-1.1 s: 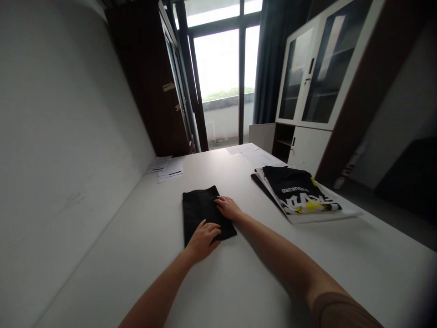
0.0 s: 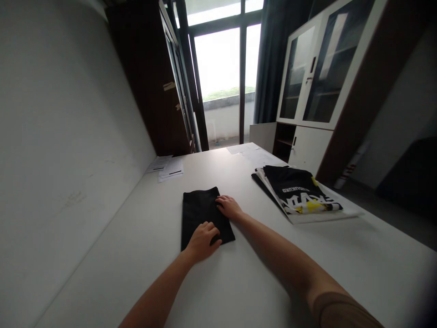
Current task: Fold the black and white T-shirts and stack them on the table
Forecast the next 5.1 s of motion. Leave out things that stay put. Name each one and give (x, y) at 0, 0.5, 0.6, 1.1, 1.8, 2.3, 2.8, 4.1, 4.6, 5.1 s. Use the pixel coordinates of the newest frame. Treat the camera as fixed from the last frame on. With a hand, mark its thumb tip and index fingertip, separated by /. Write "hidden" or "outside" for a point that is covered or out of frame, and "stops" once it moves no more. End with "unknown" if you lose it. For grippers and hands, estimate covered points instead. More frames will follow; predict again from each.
plain black T-shirt: (204, 214) (204, 212) (204, 212) (214, 216) (218, 223) (212, 215) (213, 215) (220, 231) (224, 237) (226, 236)
left hand: (220, 241)/(219, 238) (211, 232)/(211, 221) (211, 232)/(211, 220) (217, 243)/(220, 226) (214, 232)/(219, 230) (204, 225)/(207, 221) (207, 227)/(204, 212) (213, 235)/(217, 220) (215, 235)/(220, 232) (222, 246)/(228, 235)

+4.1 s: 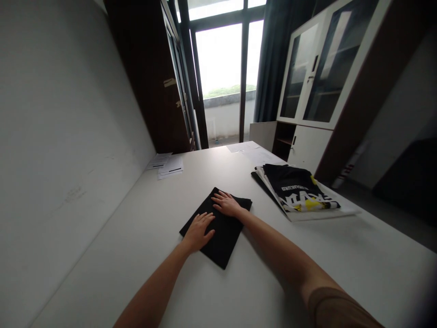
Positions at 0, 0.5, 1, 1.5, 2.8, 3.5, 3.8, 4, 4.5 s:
plain black T-shirt: (220, 228) (224, 234) (226, 233) (211, 217) (211, 222) (276, 184) (295, 189) (296, 190) (294, 193)
left hand: (213, 231)/(216, 217) (215, 231)/(220, 229) (221, 242)/(228, 232) (212, 228)/(215, 219) (205, 221)/(209, 218) stops
right hand: (214, 206)/(211, 199) (214, 204)/(213, 198) (215, 205)/(212, 199) (220, 197)/(220, 194) (217, 205)/(210, 198) (274, 161)/(268, 155) (307, 173)/(306, 168) (308, 182)/(311, 178) (302, 182)/(305, 175)

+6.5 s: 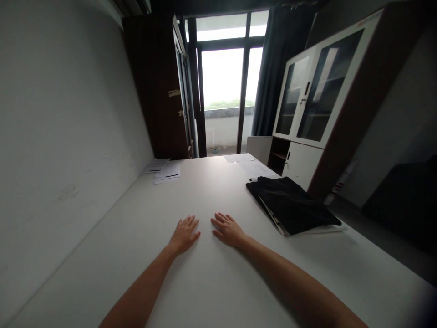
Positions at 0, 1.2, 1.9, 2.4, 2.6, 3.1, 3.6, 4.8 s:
plain black T-shirt: (295, 205) (295, 205) (295, 205) (295, 205) (295, 205) (295, 205) (294, 203) (284, 202)

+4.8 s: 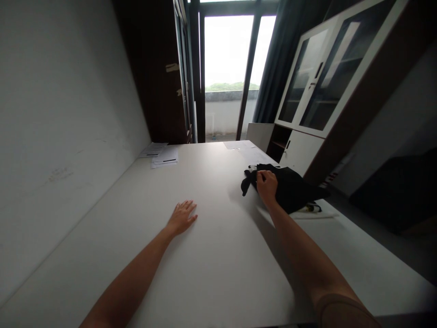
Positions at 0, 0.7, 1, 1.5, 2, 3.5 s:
plain black T-shirt: (285, 189) (202, 203) (193, 206) (184, 204) (148, 208) (105, 211)
black T-shirt with yellow and white print: (309, 208) (309, 208) (309, 208) (288, 190) (289, 189) (216, 233)
left hand: (196, 216)/(197, 205) (192, 208)/(191, 204) (176, 205)/(169, 201) (191, 217)/(195, 207) (161, 204)/(160, 198) (241, 228)/(241, 220)
right hand: (260, 173)/(257, 175) (204, 226)/(202, 229) (234, 189)/(232, 193) (264, 186)/(271, 182) (273, 182)/(272, 183) (248, 185)/(246, 190)

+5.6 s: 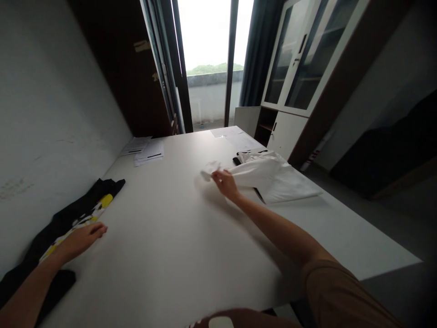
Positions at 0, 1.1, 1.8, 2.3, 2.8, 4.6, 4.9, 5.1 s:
black T-shirt with yellow and white print: (79, 223) (55, 244) stops
white T-shirt: (253, 173) (131, 255) (82, 251) (66, 313) stops
white T-shirt: (292, 187) (281, 179) (280, 177) (236, 179) (178, 226) hidden (92, 217) (79, 233)
plain black T-shirt: (258, 193) (258, 193) (258, 193) (258, 193) (258, 193) (273, 174) (271, 172) (246, 169)
left hand: (106, 229)/(103, 234) (153, 210)/(154, 201) (105, 251)/(89, 271) (136, 206)/(136, 205) (171, 190)/(172, 187) unknown
right hand: (213, 176)/(211, 178) (245, 170)/(244, 169) (249, 167)/(249, 167) (203, 191)/(201, 193) (191, 223)/(190, 226) (248, 169)/(250, 167) (246, 163)/(243, 164) (216, 174)/(213, 173)

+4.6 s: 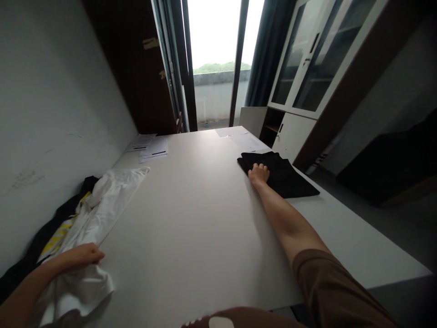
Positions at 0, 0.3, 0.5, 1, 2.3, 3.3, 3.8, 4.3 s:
white T-shirt: hidden (101, 209) (91, 223) stops
plain black T-shirt: (279, 176) (277, 174) (252, 170) (178, 223) (160, 233) (121, 219) (97, 236) (89, 241)
right hand: (253, 170)/(254, 167) (251, 164)/(248, 164) (221, 173)/(218, 173) (188, 246)/(183, 247) (234, 177)/(232, 179) (225, 185)/(221, 185) (216, 190)/(215, 192) (211, 195)/(209, 189)

